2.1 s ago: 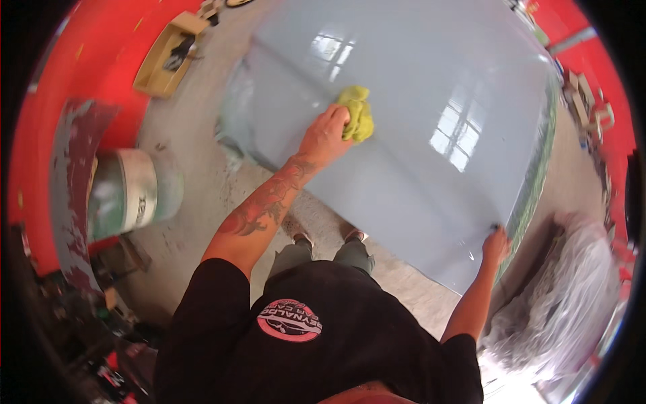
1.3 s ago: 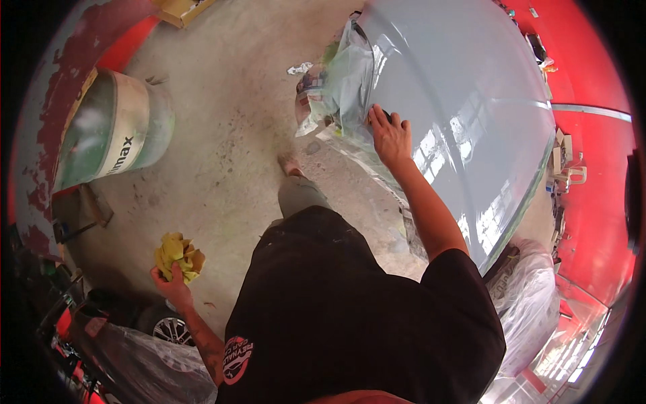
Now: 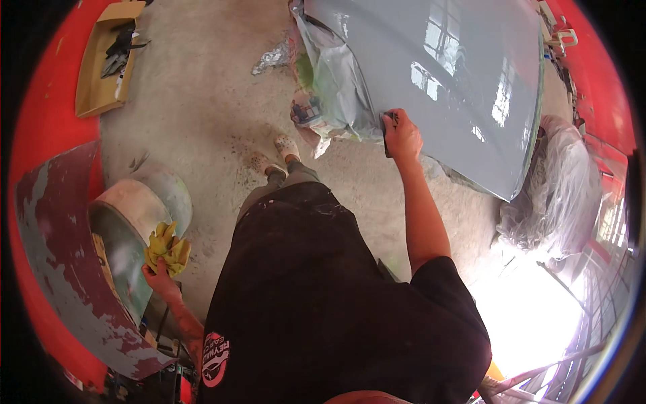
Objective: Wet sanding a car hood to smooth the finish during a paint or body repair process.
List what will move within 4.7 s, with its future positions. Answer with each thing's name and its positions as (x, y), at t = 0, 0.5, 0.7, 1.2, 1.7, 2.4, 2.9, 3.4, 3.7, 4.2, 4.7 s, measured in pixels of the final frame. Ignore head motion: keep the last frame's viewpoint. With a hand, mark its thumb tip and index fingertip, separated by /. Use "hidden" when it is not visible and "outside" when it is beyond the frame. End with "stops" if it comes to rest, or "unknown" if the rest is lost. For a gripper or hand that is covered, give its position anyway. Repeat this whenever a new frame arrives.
yellow cloth: (168, 248) (176, 252) (174, 251) (174, 250) (185, 255) (191, 254) (171, 222) (131, 143) (114, 113) (109, 50) (107, 29)
black sanding block: (389, 131) (384, 119) (380, 106) (370, 65) (387, 121) (358, 45) (327, 20) outside outside outside outside
left hand: (157, 257)/(153, 257) (165, 260)/(161, 261) (164, 260)/(160, 260) (165, 259)/(160, 259) (175, 260)/(170, 262) (183, 262)/(178, 265) (170, 229)/(162, 227) (129, 161)/(121, 153) (112, 127)/(105, 119) (101, 61)/(98, 56) (101, 31)/(99, 30)
right hand: (387, 119)/(393, 115) (378, 113)/(384, 115) (374, 102)/(379, 102) (364, 66)/(370, 65) (378, 119)/(384, 116) (351, 45)/(357, 41) (323, 21)/(326, 17) outside outside outside outside

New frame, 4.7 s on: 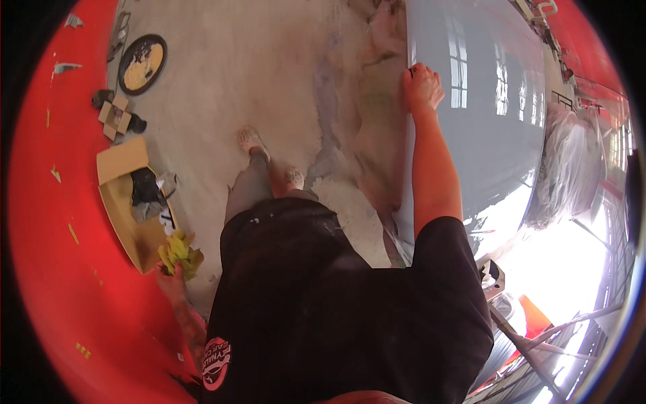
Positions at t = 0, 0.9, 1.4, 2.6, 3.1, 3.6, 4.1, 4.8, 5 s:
yellow cloth: (180, 255) (135, 135) (140, 80) outside outside outside outside outside outside
black sanding block: (410, 74) (410, 34) (401, 16) (401, 14) (415, 13) (430, 8) outside (439, 5) (426, 9)
left hand: (175, 261)/(167, 259) (127, 141)/(120, 135) (130, 89)/(125, 84) outside outside outside unknown
right hand: (409, 76)/(414, 77) (404, 32)/(411, 31) (399, 18)/(403, 16) (401, 9)/(406, 12) (416, 7)/(422, 14) (438, 2)/(442, 9) outside outside/(442, 1) (431, 2)/(434, 8)

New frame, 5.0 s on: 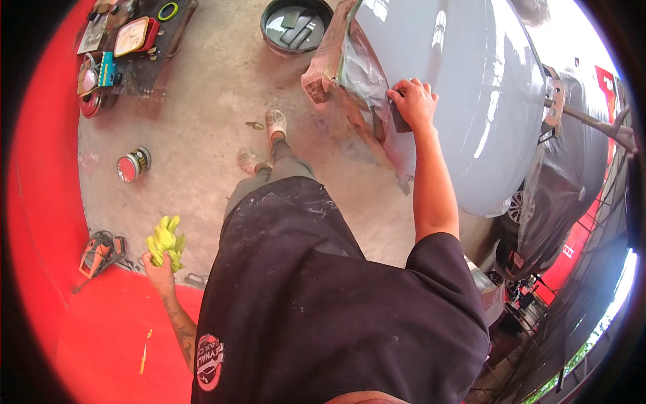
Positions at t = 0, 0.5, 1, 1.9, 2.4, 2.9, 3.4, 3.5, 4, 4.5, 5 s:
yellow cloth: (166, 242) (167, 243) (160, 235) (140, 170) (137, 34) outside hidden hidden hidden hidden hidden
black sanding block: (399, 112) (388, 145) (393, 122) (365, 17) outside outside outside outside outside outside hidden
left hand: (164, 252)/(155, 251) (164, 251)/(154, 250) (156, 243)/(148, 240) (137, 174)/(128, 172) (130, 42)/(127, 35) outside unknown
right hand: (390, 94)/(396, 92) (385, 138)/(391, 139) (393, 107)/(400, 111) (359, 11)/(368, 14) outside outside outside outside outside outside outside

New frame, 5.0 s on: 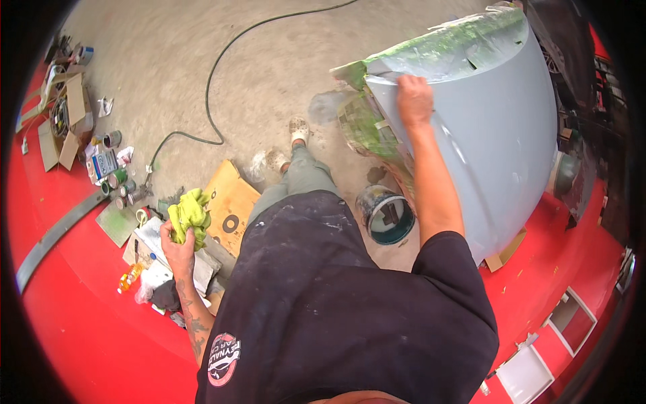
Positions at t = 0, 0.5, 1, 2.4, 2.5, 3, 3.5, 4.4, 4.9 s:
yellow cloth: (190, 216) (184, 178) (181, 110) outside outside outside outside outside outside
black sanding block: hidden hidden hidden (408, 115) (414, 114) (418, 111) (437, 106) (456, 105) (492, 87)
left hand: (188, 229)/(178, 223) (180, 190)/(169, 182) (172, 115)/(164, 109) outside outside outside outside outside outside
right hand: (399, 85)/(398, 82) (374, 100)/(372, 90) (404, 104)/(402, 93) (411, 104)/(413, 113) (413, 103)/(415, 112) (417, 102)/(421, 108) (434, 97)/(436, 103) (456, 96)/(459, 104) (489, 81)/(490, 87)

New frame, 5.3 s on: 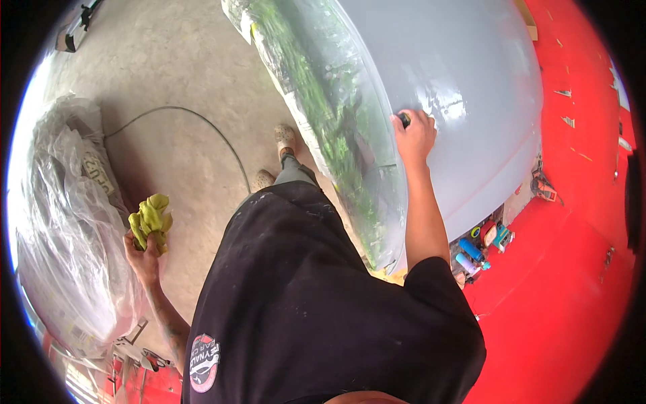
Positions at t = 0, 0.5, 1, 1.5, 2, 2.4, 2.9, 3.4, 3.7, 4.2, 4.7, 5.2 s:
yellow cloth: (150, 222) (147, 210) (125, 174) (112, 176) (109, 170) (109, 180) (105, 162) (121, 178) (143, 200) (189, 256) (197, 277) (199, 273)
black sanding block: (404, 120) (371, 38) (354, 1) outside outside outside outside (391, 57) (411, 126) (414, 213) (405, 250) (398, 257)
left hand: (150, 235)/(141, 231) (144, 223)/(136, 220) (120, 187)/(114, 182) (108, 185)/(102, 185) (104, 180)/(98, 183) (102, 190)/(97, 193) (100, 172)/(95, 176) (117, 186)/(111, 184) (139, 206)/(133, 202) (184, 260)/(178, 257) (194, 279)/(186, 275) (196, 277)/(188, 272)
right hand: (393, 116)/(399, 114) (364, 38)/(370, 34) (344, 3)/(353, 0) outside outside outside outside (378, 58)/(391, 54) (400, 121)/(410, 117) (407, 212)/(412, 207) (400, 249)/(404, 246) (395, 256)/(399, 254)

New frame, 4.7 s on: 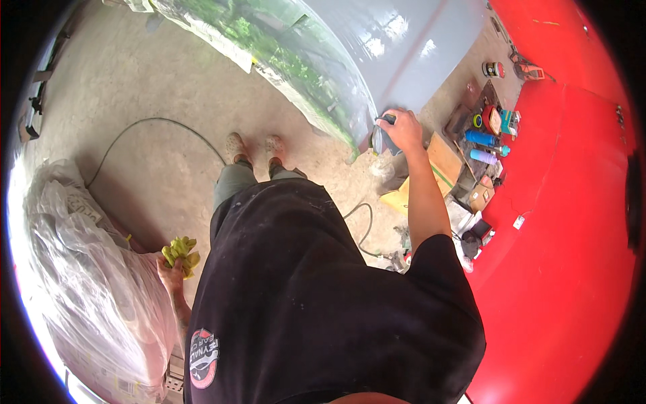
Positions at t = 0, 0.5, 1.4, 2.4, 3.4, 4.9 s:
yellow cloth: (181, 256) (180, 248) (174, 240) (161, 230) (152, 225) (253, 120)
black sanding block: (388, 122) (385, 134) (389, 160) (386, 151) (370, 149) (423, 71)
left hand: (178, 258)/(170, 257) (177, 253)/(169, 251) (171, 244)/(162, 243) (157, 237)/(147, 234) (149, 231)/(138, 227) (246, 129)/(232, 117)
right hand: (380, 122)/(384, 118) (379, 134)/(385, 132) (381, 156)/(385, 153) (393, 137)/(394, 138) (363, 148)/(375, 144) (415, 72)/(424, 70)

